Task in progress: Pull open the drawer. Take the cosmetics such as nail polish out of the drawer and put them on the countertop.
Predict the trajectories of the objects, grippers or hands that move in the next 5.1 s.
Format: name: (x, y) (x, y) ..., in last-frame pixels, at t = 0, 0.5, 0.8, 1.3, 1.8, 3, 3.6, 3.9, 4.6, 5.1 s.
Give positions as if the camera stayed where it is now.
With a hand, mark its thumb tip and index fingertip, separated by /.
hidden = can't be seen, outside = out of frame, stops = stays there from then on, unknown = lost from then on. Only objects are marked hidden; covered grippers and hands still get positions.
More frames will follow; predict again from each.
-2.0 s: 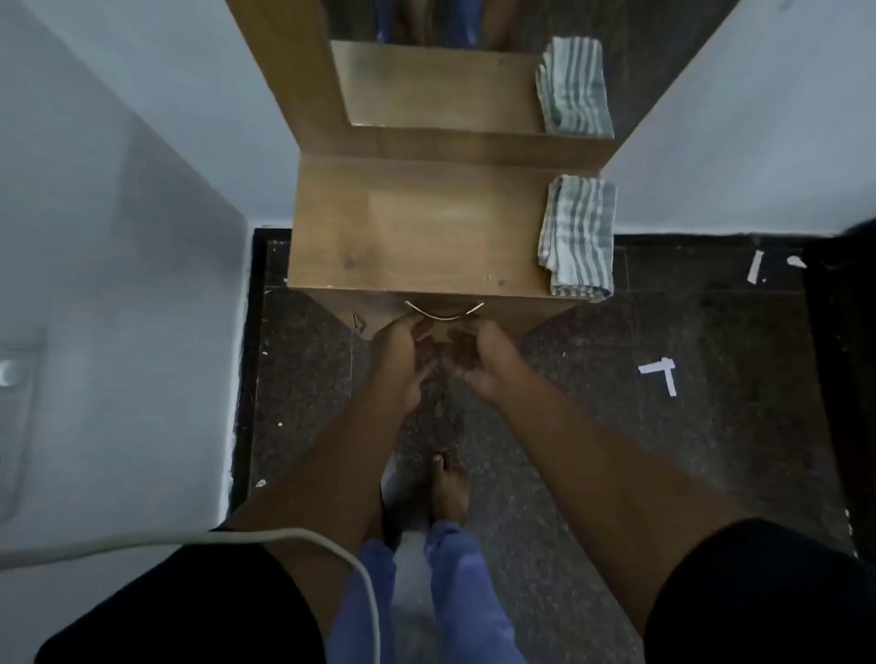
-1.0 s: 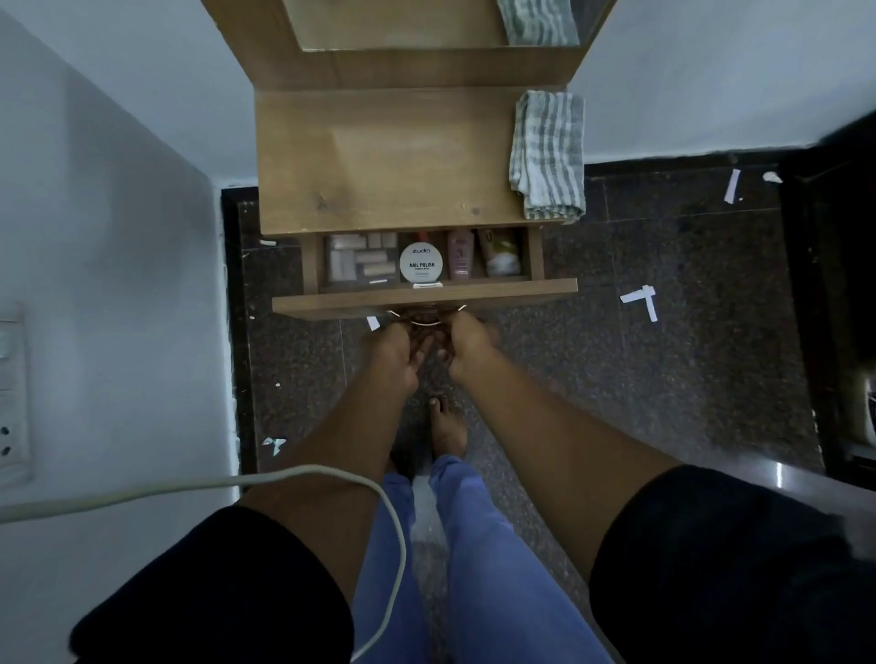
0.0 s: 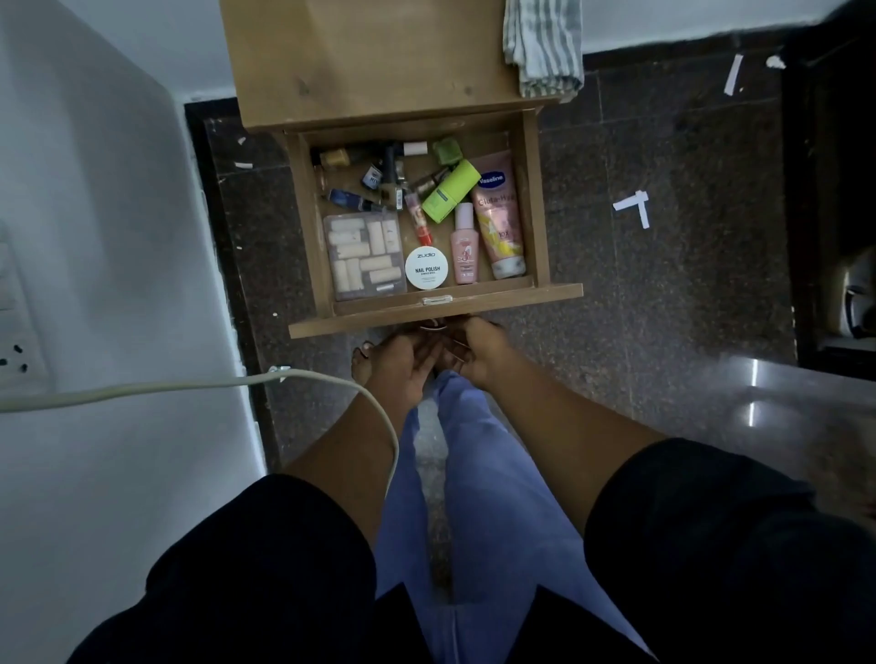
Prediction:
beige concealer tube with long black cap: (393, 178) (393, 178) (393, 178) hidden hidden outside outside outside outside outside
pink lip balm tube with red cap: (418, 218) (418, 218) (418, 218) (418, 218) (420, 228) outside outside outside outside outside
left hand: (428, 334)/(431, 325) (432, 336)/(444, 354) (441, 322)/(446, 336) (399, 188)/(392, 157) (396, 151)/(384, 151) outside outside outside outside (364, 152)/(366, 143)
right hand: (442, 326)/(440, 324) (436, 350)/(433, 367) (444, 309)/(449, 323) (426, 182)/(426, 160) (410, 200)/(412, 173) outside outside outside outside (388, 150)/(382, 146)

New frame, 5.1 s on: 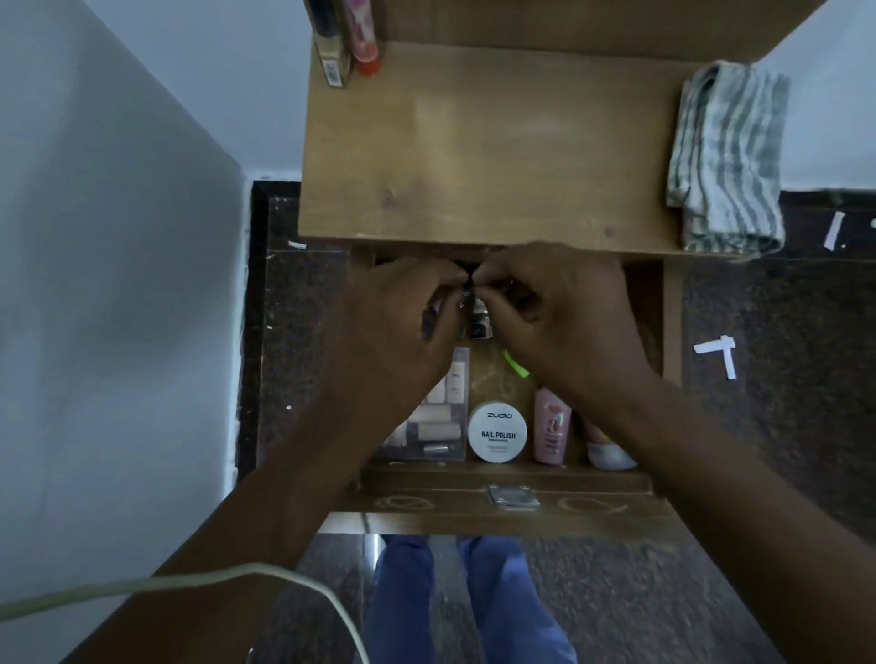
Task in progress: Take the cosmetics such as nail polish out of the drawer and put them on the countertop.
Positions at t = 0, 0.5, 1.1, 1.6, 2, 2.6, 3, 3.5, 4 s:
black nail polish with pale label: (458, 296) (463, 295) (455, 301) (402, 214) (354, 80) (344, 61) (350, 62) (364, 58) (366, 63)
gold glitter nail polish with black cap: (479, 318) (484, 309) (482, 318) (468, 194) (415, 47) (412, 32) (402, 1) (403, 21) (398, 18)
left hand: (454, 288)/(457, 276) (459, 308)/(449, 292) (463, 305)/(459, 281) (407, 236)/(376, 191) (367, 93)/(323, 62) (363, 63)/(327, 37) (362, 63)/(330, 49) (375, 60)/(346, 40) (418, 250)/(409, 238)
right hand: (488, 291)/(480, 284) (480, 321)/(488, 302) (478, 327)/(500, 302) (465, 227)/(477, 174) (403, 82)/(418, 47) (399, 48)/(406, 31) (393, 28)/(402, 18) (398, 38)/(401, 9) (442, 195)/(439, 199)

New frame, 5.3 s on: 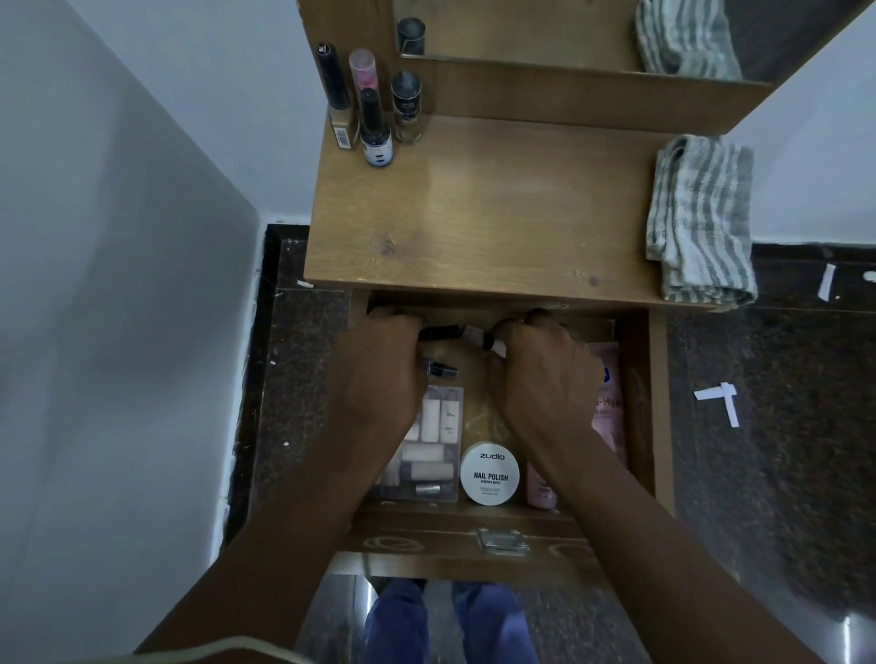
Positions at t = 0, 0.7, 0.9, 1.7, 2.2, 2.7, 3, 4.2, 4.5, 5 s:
yellow nail polish with black cap: (433, 333) (340, 212) (339, 161) (332, 136) stops
dark nail polish with white cap: (489, 342) (430, 208) (409, 141) (410, 132) stops
small blue bottle with clear cap: (438, 370) (438, 370) (438, 370) (438, 370) (438, 370) (443, 369) (447, 355) (355, 158) (356, 145) (363, 153)
bronze glitter nail polish with black cap: (503, 365) (503, 365) (503, 365) (503, 365) (500, 367) (498, 368) (494, 358) (434, 161) (395, 156) (391, 155)
left hand: (408, 351)/(421, 344) (343, 226)/(326, 197) (342, 161)/(321, 134) (340, 131)/(320, 117) (437, 308)/(440, 292) (419, 364)/(438, 353) (427, 359)/(435, 352) (365, 166)/(346, 140) (362, 151)/(342, 128) (370, 170)/(344, 136)
right hand: (500, 350)/(501, 351) (415, 219)/(439, 203) (406, 137)/(413, 139) (404, 152)/(419, 124) (450, 296)/(451, 292) (504, 376)/(496, 359) (502, 363)/(495, 350) (419, 187)/(415, 164) (390, 172)/(401, 139) (400, 189)/(410, 136)

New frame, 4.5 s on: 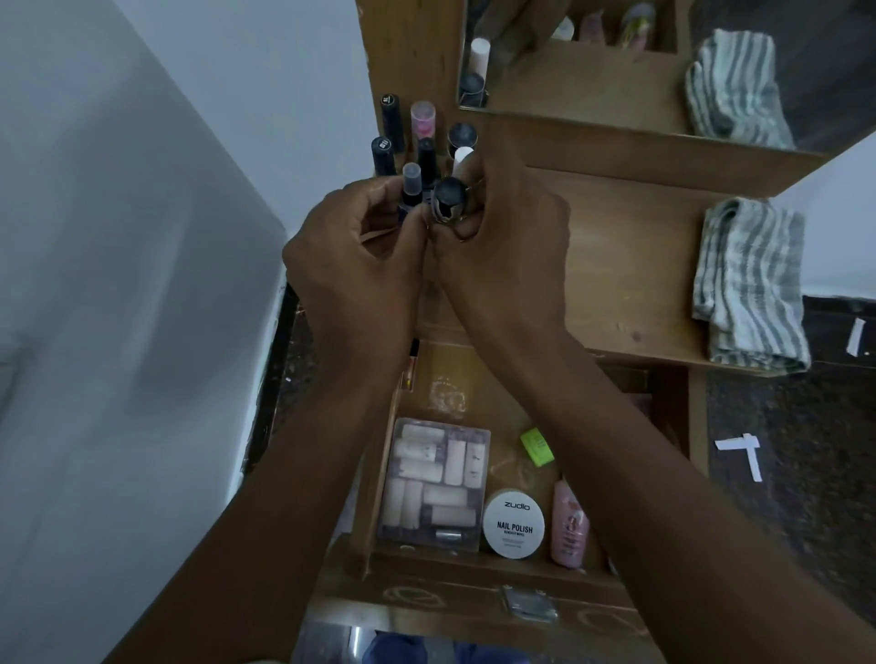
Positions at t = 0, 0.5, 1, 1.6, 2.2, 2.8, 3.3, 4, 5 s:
small brown lip gloss with black cap: (411, 367) hidden hidden hidden hidden (457, 355) (417, 261) (384, 218) (387, 225)
green nail polish with black cap: hidden hidden hidden (566, 380) (549, 377) (526, 373) (518, 269) (439, 241) (426, 241)
left hand: (417, 198)/(399, 174) (422, 215)/(400, 181) (458, 317)/(456, 312) (442, 387)/(446, 386) (434, 382)/(443, 381) (465, 356)/(459, 332) (417, 276)/(394, 238) (391, 220)/(374, 198) (363, 254)/(339, 230)
right hand: (440, 217)/(456, 187) (448, 233)/(464, 185) (487, 335)/(483, 343) (580, 410)/(591, 413) (543, 412)/(535, 388) (522, 364)/(529, 332) (541, 280)/(550, 293) (428, 267)/(447, 236) (546, 304)/(554, 295)

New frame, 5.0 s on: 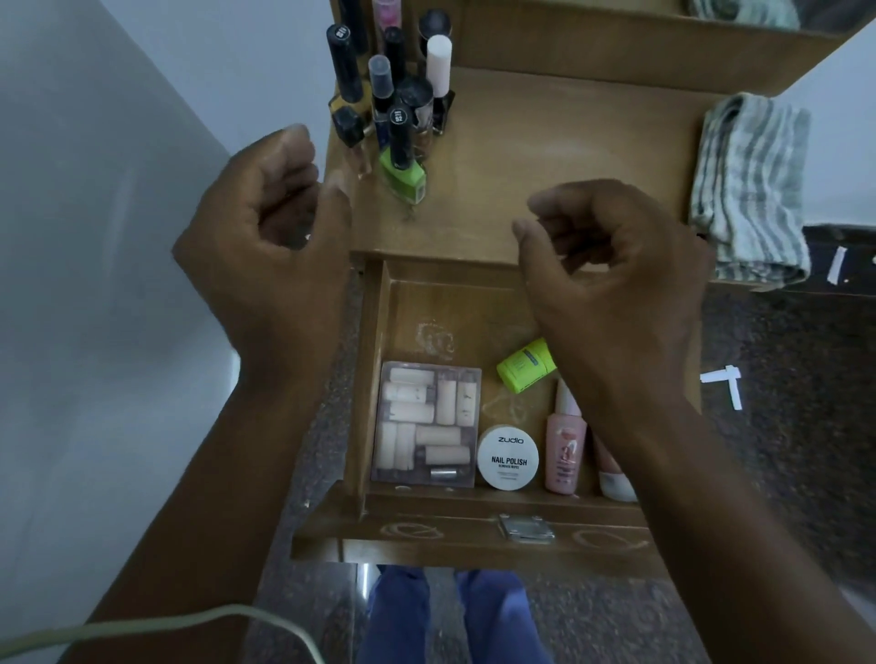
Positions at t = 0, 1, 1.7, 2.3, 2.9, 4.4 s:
lime green cylindrical bottle: (527, 366) (553, 354) (554, 289) (536, 73) (519, 38) (516, 45)
pink bottle with white cap: (565, 441) (572, 428) (640, 331) (635, 28) (587, 21) (578, 34)
left hand: (327, 171)/(298, 145) (556, 370)/(529, 349) (568, 310)/(531, 276) (560, 84)/(514, 65) (525, 77)/(483, 30) (466, 412)/(457, 387)
right hand: (535, 217)/(543, 207) (566, 402)/(574, 410) (589, 348)/(643, 341) (581, 65)/(612, 44) (559, 77)/(575, 45) (499, 458)/(510, 409)

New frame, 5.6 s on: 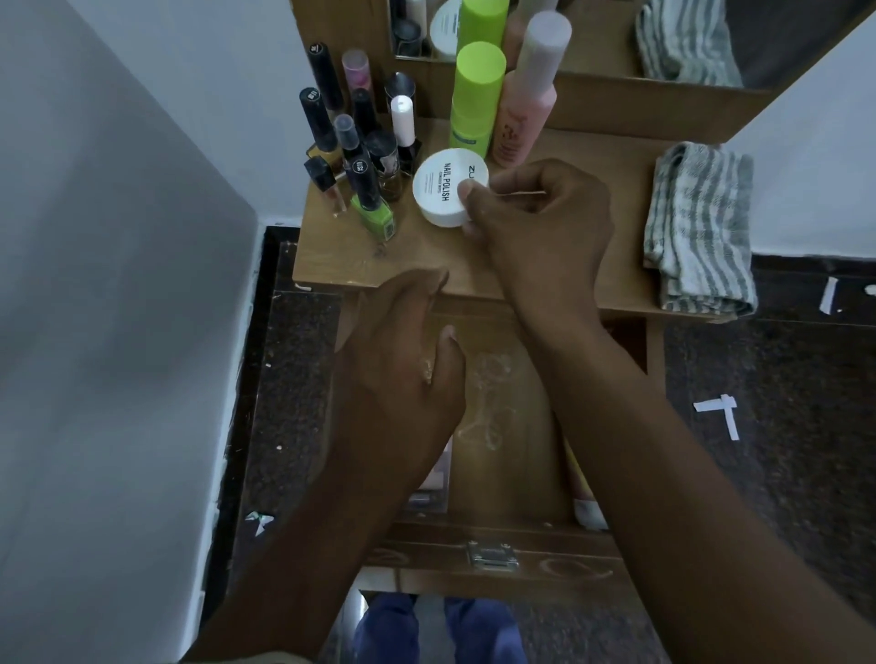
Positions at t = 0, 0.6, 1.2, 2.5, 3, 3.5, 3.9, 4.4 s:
clear plastic box of false nails: (430, 482) (429, 458) (431, 451) (552, 262) (536, 249) (530, 241) stops
left hand: (440, 327)/(433, 276) (424, 407)/(443, 379) (424, 414)/(446, 388) (503, 330)/(489, 277) (489, 317)/(477, 269) (486, 310)/(471, 263) (496, 346)/(497, 324) (535, 438)/(558, 414)
right hand: (468, 184)/(489, 192) (461, 398)/(459, 400) (434, 448)/(452, 418) (613, 251)/(618, 244) (584, 251)/(585, 248) (575, 238)/(583, 222) (628, 314)/(625, 307) (564, 465)/(568, 426)

